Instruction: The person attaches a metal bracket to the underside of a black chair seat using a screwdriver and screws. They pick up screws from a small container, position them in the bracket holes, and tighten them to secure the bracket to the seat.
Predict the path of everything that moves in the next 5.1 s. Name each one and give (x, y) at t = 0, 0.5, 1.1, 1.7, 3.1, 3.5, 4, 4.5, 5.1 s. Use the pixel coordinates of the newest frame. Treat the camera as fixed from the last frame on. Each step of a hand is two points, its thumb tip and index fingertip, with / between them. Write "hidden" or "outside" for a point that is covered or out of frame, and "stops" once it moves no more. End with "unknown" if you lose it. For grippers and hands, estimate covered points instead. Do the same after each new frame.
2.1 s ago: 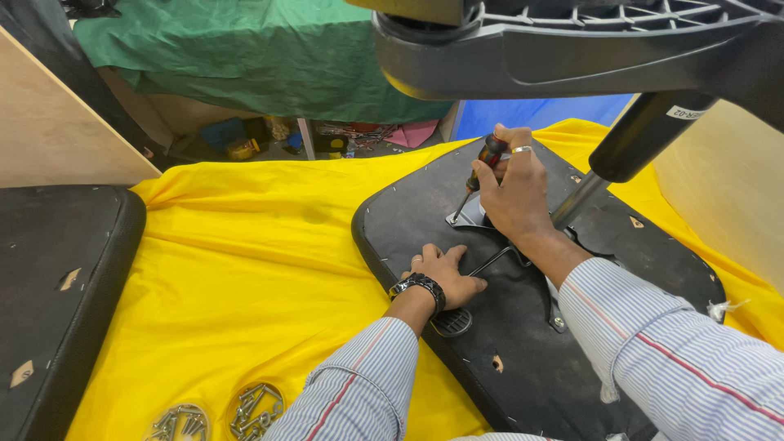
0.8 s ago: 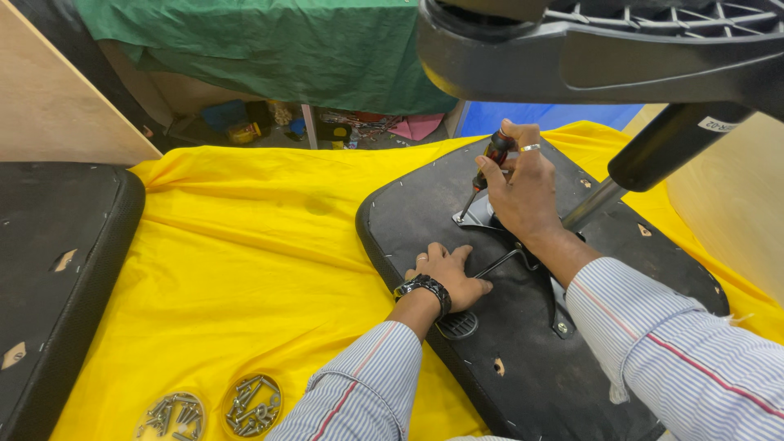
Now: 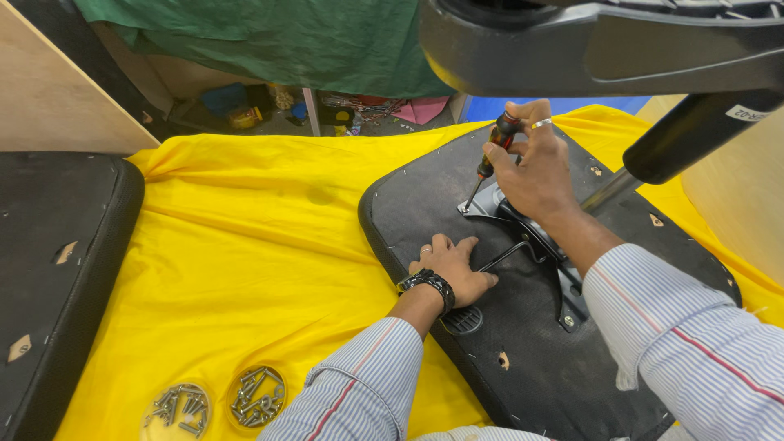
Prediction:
red and black screwdriver: (490, 159) (484, 157) (497, 152) (340, 233) (162, 295) (201, 293) (212, 293) stops
round amber container of screws: (257, 397) (257, 397) (257, 397) (257, 397) (257, 397) (257, 397) (226, 381) (153, 335) (164, 342)
left hand: (496, 282)/(470, 240) (496, 282)/(471, 239) (482, 242)/(440, 211) (359, 245)/(347, 263) (168, 321)/(155, 311) (206, 328)/(188, 316) (254, 391)/(226, 345) (191, 336)/(149, 315) (264, 300)/(238, 279)
right hand: (489, 148)/(512, 112) (481, 147)/(502, 110) (501, 130)/(536, 92) (478, 201)/(482, 192) (484, 265)/(496, 226) (484, 265)/(497, 226) (483, 266)/(496, 223) (481, 266)/(495, 223) (490, 273)/(507, 226)

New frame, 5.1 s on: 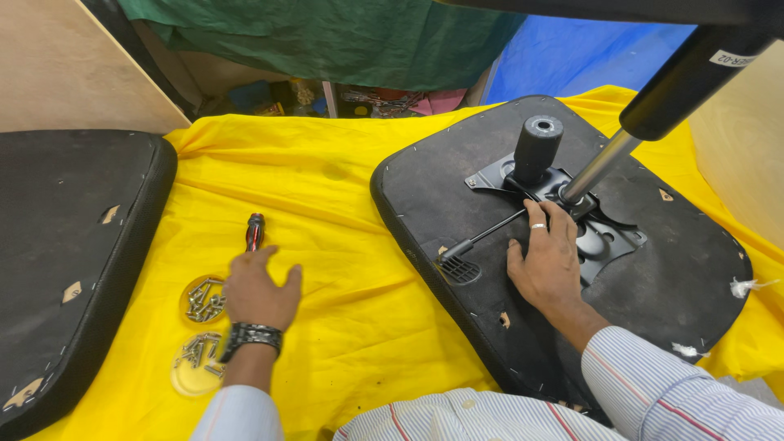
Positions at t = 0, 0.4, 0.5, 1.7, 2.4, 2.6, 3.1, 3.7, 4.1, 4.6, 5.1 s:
left hand: (297, 269)/(274, 249) (443, 271)/(420, 252) (485, 264)/(449, 238) (467, 317)/(437, 310) (525, 380)/(495, 393) (558, 397)/(512, 389) (568, 399)/(513, 391) (472, 278)/(432, 240) (473, 264)/(454, 232) (484, 267)/(466, 238) (484, 271)/(476, 228)
right hand: (513, 245)/(531, 199) (520, 254)/(549, 208) (519, 259)/(541, 215) (526, 275)/(530, 249) (546, 273)/(540, 258) (547, 275)/(539, 259) (542, 270)/(534, 258) (536, 275)/(528, 258) (537, 272)/(533, 259) (542, 270)/(540, 258) (603, 111)/(621, 123)

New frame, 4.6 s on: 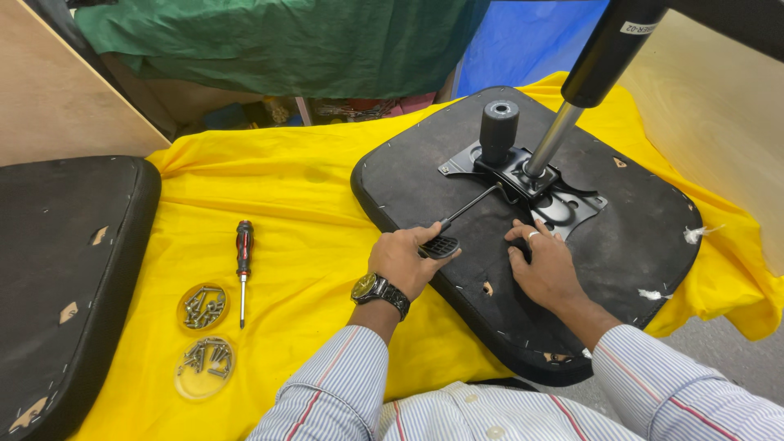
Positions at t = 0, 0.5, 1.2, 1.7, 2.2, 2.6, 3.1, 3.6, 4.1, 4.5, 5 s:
black chair seat with bracket and base: (524, 218) (530, 215) (528, 219) (527, 225) (500, 226) (492, 229) (467, 219) stops
round amber container of screws: (203, 306) (203, 306) (203, 306) (203, 306) (203, 306) (203, 306) (203, 306) (203, 306) (203, 306) (225, 326) (223, 326)
left hand: (457, 252)/(439, 228) (457, 256)/(446, 217) (424, 267)/(402, 238) (447, 278)/(428, 270) (488, 305)/(468, 294) (499, 316)/(473, 304) (383, 355)/(372, 345) (229, 368)/(220, 366) (223, 358)/(216, 352) (233, 333)/(220, 326) (212, 336)/(199, 336)
right hand: (513, 250)/(510, 239) (547, 98)/(565, 107) (538, 98)/(564, 100) (540, 96)/(570, 93) (495, 85)/(532, 86) (492, 102)/(528, 106) (496, 182)/(498, 139) (542, 314)/(525, 265) (531, 308)/(523, 263) (528, 308)/(526, 263) (524, 306)/(522, 262)

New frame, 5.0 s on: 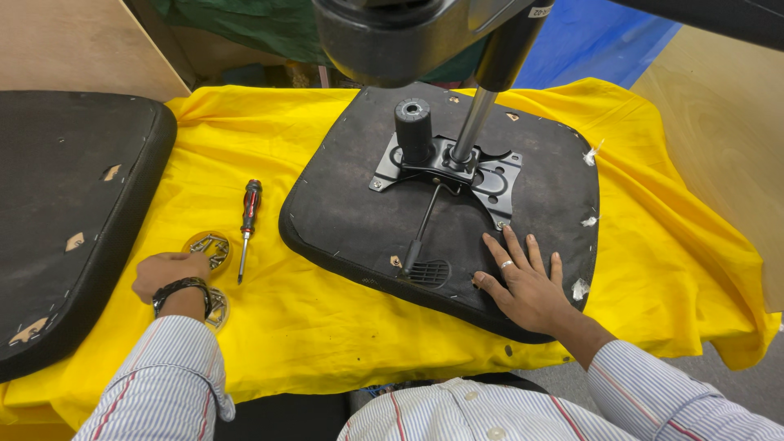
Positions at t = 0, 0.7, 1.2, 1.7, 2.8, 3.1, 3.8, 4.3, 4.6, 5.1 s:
round amber container of screws: (208, 254) (229, 255) (304, 306) stops
small silver screw: hidden hidden hidden hidden hidden hidden hidden (308, 277) (320, 257) (403, 264)
left hand: (200, 263)/(189, 262) (210, 271)/(201, 267) (283, 305)/(277, 307) (291, 313)/(290, 307) (314, 313)/(312, 313) (308, 317)/(309, 310) (318, 316)/(316, 310) (306, 287)/(300, 279) (319, 264)/(315, 257) (394, 272)/(394, 264)

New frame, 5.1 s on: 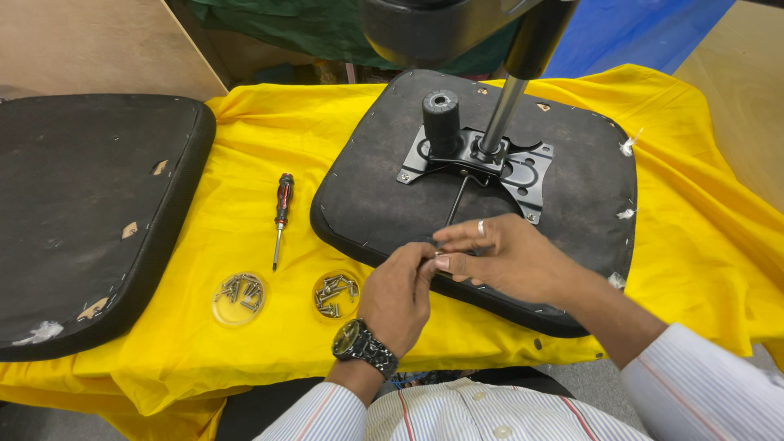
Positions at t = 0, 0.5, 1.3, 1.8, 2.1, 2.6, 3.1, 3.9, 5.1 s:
red and black screwdriver: (281, 217) (281, 217) (279, 186) (387, 191) (454, 211) (531, 249) (536, 253) (527, 292) (518, 284)
small silver screw: (439, 254) (465, 226) (512, 223) (523, 232) (532, 247) (536, 258) hidden hidden hidden
left hand: (430, 261)/(429, 253) (343, 214)/(334, 209) (296, 200)/(289, 204) (412, 203)/(400, 231) (483, 230)/(457, 251) (552, 261)/(527, 276) (550, 263)/(532, 271) (536, 297)/(526, 311) (528, 288)/(519, 300)
right hand: (450, 259)/(446, 243) (467, 227)/(465, 225) (511, 229)/(512, 219) (525, 239)/(518, 224) (531, 255)/(529, 241) (535, 267)/(534, 241) (538, 276)/(535, 243) (560, 284)/(548, 264) (550, 282)/(542, 264)

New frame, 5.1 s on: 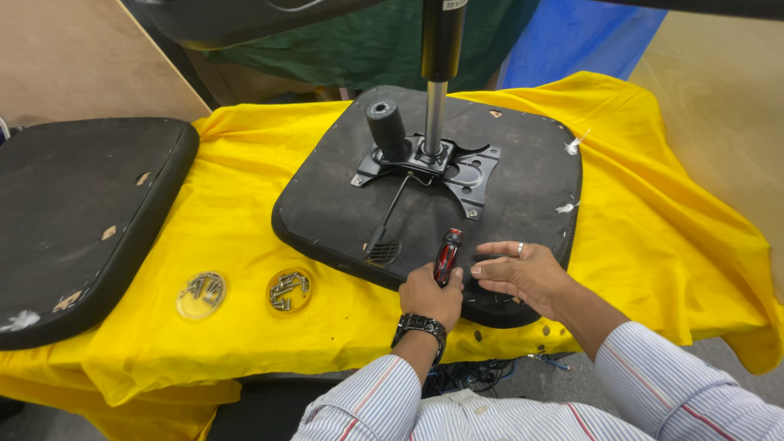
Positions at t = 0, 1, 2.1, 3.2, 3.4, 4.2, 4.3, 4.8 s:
red and black screwdriver: (445, 267) (531, 249) (565, 272) (561, 257) (593, 215) (570, 236) (572, 234) (562, 232)
small silver screw: hidden hidden (468, 273) (527, 288) stops
left hand: (460, 271)/(454, 283) (450, 289)/(446, 284) (472, 277)/(469, 265) (527, 294)/(522, 266) (524, 293)/(514, 256) stops
right hand: (482, 266)/(480, 251) (547, 192)/(531, 211) (558, 219)/(551, 234) (561, 227)/(571, 213) (590, 201)/(645, 156) (560, 230)/(610, 183) (561, 230)/(612, 183) (549, 239)/(587, 176)

